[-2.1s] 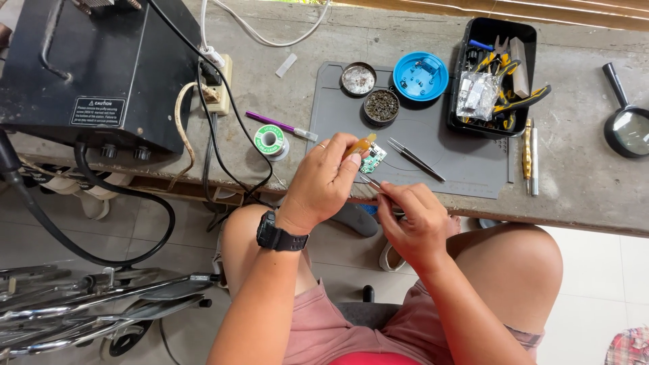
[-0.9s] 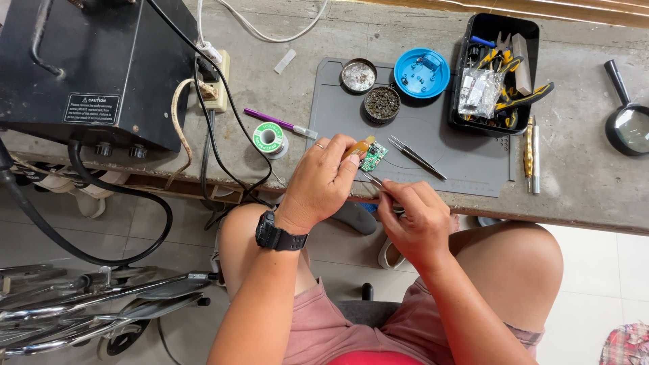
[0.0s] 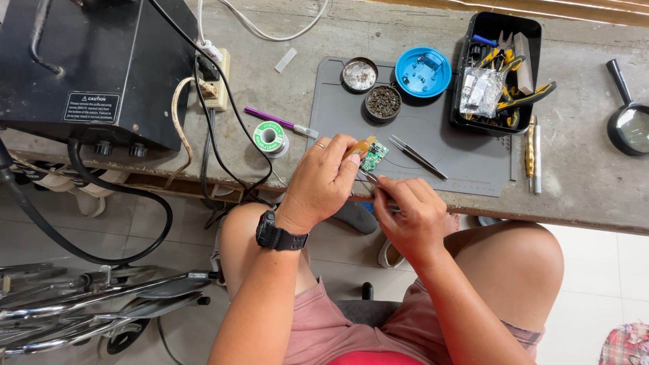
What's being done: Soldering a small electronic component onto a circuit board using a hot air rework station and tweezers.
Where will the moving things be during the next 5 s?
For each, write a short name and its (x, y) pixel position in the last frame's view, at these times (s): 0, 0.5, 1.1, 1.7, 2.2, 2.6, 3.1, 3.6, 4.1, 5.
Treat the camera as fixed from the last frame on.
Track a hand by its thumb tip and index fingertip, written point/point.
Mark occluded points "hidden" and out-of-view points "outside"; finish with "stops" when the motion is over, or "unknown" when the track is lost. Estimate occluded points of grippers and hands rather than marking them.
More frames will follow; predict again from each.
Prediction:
amber flux syringe: (360, 149) (359, 149) (359, 150) (360, 149) (346, 142) (308, 154) (319, 151) (341, 142) (337, 141) (327, 180)
silver tweezers: (373, 179) (379, 182) (378, 181) (383, 182) (393, 178) (393, 176) (397, 172) (400, 170) (400, 170) (381, 173)
left hand: (356, 156)/(358, 151) (355, 157)/(357, 151) (355, 156)/(357, 151) (356, 157)/(359, 152) (342, 150)/(351, 143) (311, 164)/(311, 152) (333, 159)/(324, 152) (339, 152)/(339, 145) (340, 152)/(336, 149) (331, 184)/(332, 173)
right hand: (380, 189)/(379, 181) (386, 189)/(384, 183) (382, 187)/(383, 180) (388, 187)/(387, 183) (397, 183)/(399, 174) (399, 184)/(402, 171) (404, 179)/(407, 170) (407, 176)/(410, 168) (406, 176)/(409, 165) (381, 176)/(383, 167)

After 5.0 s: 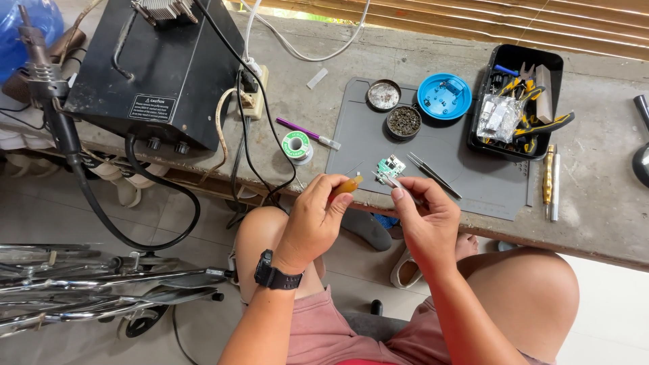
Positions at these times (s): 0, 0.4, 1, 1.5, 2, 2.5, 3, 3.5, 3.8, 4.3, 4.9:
amber flux syringe: (345, 188) (349, 189) (350, 188) (339, 175) (348, 154) (353, 142) (349, 147) stops
silver tweezers: (396, 187) (390, 190) (390, 189) (410, 188) (428, 188) (435, 177) (411, 195) (412, 192) (416, 191) (411, 188) (399, 189)
tiny silver electronic component: (358, 172) (358, 172) (358, 172) (358, 172) (358, 172) (358, 172) (358, 172) (365, 173) (370, 173) stops
left hand: (349, 191)/(350, 182) (353, 192)/(353, 183) (355, 193)/(353, 183) (344, 180)/(343, 170) (350, 161)/(345, 148) (354, 154)/(347, 138) (348, 174)/(351, 171) (354, 173)/(354, 174) (366, 178)/(367, 179) (368, 172)/(370, 167) (367, 172)/(369, 170)
right hand: (397, 190)/(399, 182) (393, 194)/(396, 185) (391, 194)/(396, 184) (407, 185)/(406, 177) (426, 187)/(429, 179) (444, 186)/(447, 179) (407, 196)/(412, 189) (412, 195)/(416, 186) (417, 194)/(420, 186) (412, 191)/(415, 182) (399, 191)/(402, 180)

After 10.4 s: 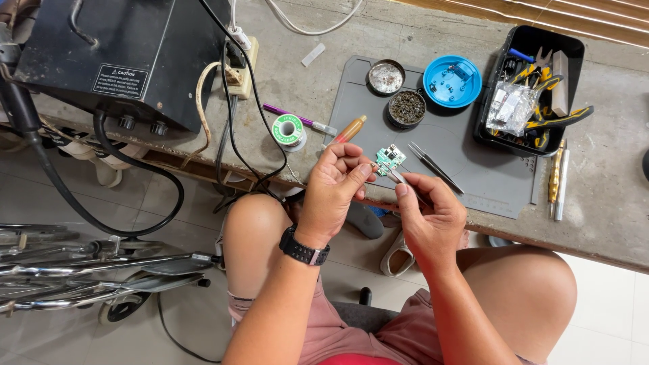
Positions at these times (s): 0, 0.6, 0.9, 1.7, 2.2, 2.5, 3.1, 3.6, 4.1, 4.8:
silver tweezers: (402, 180) (399, 181) (398, 180) (397, 181) (394, 181) (396, 181) (403, 176) (448, 168) (461, 155) (460, 158)
right hand: (402, 184)/(406, 173) (401, 184)/(405, 172) (400, 184)/(406, 172) (400, 186)/(404, 174) (400, 186)/(405, 174) (401, 187)/(405, 175) (410, 186)/(414, 173) (444, 182)/(447, 171) (426, 160)/(429, 155) (426, 170)/(428, 163)

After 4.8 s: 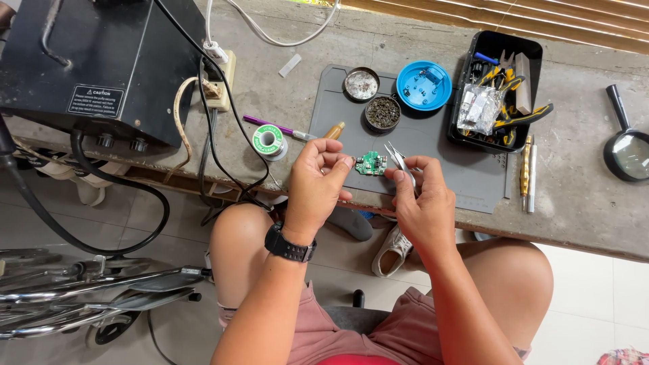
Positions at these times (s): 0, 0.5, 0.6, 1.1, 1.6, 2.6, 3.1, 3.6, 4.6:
silver tweezers: (404, 167) (434, 166) (439, 164) (443, 162) (384, 149) stops
dark metal tweezers: (411, 170) (411, 170) (411, 170) (411, 170) (411, 169) (407, 174) (406, 181) (408, 185) (393, 178)
left hand: (346, 159)/(338, 149) (343, 161)/(339, 151) (345, 162)/(341, 152) (348, 168)/(344, 158) (347, 166)/(344, 158) (349, 166)/(347, 157) (339, 161)/(344, 157) (341, 159)/(352, 149) (339, 157)/(347, 154)
right hand: (401, 173)/(403, 166) (434, 167)/(435, 161) (438, 169)/(440, 161) (439, 169)/(443, 162) (418, 178)/(418, 172) (403, 179)/(407, 167) (396, 180)/(400, 166) (388, 203)/(400, 167) (380, 174)/(386, 169)

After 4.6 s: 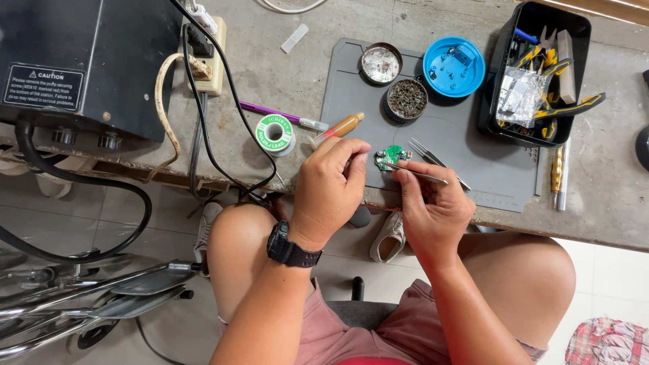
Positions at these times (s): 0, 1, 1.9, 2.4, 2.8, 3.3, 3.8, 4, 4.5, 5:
dark metal tweezers: (420, 175) (418, 165) (417, 159) (423, 146) (430, 148) (433, 159) stops
right hand: (404, 170)/(411, 164) (401, 165)/(406, 157) (401, 158)/(404, 151) (410, 152)/(409, 145) (418, 152)/(418, 140) (415, 155)/(422, 147) stops

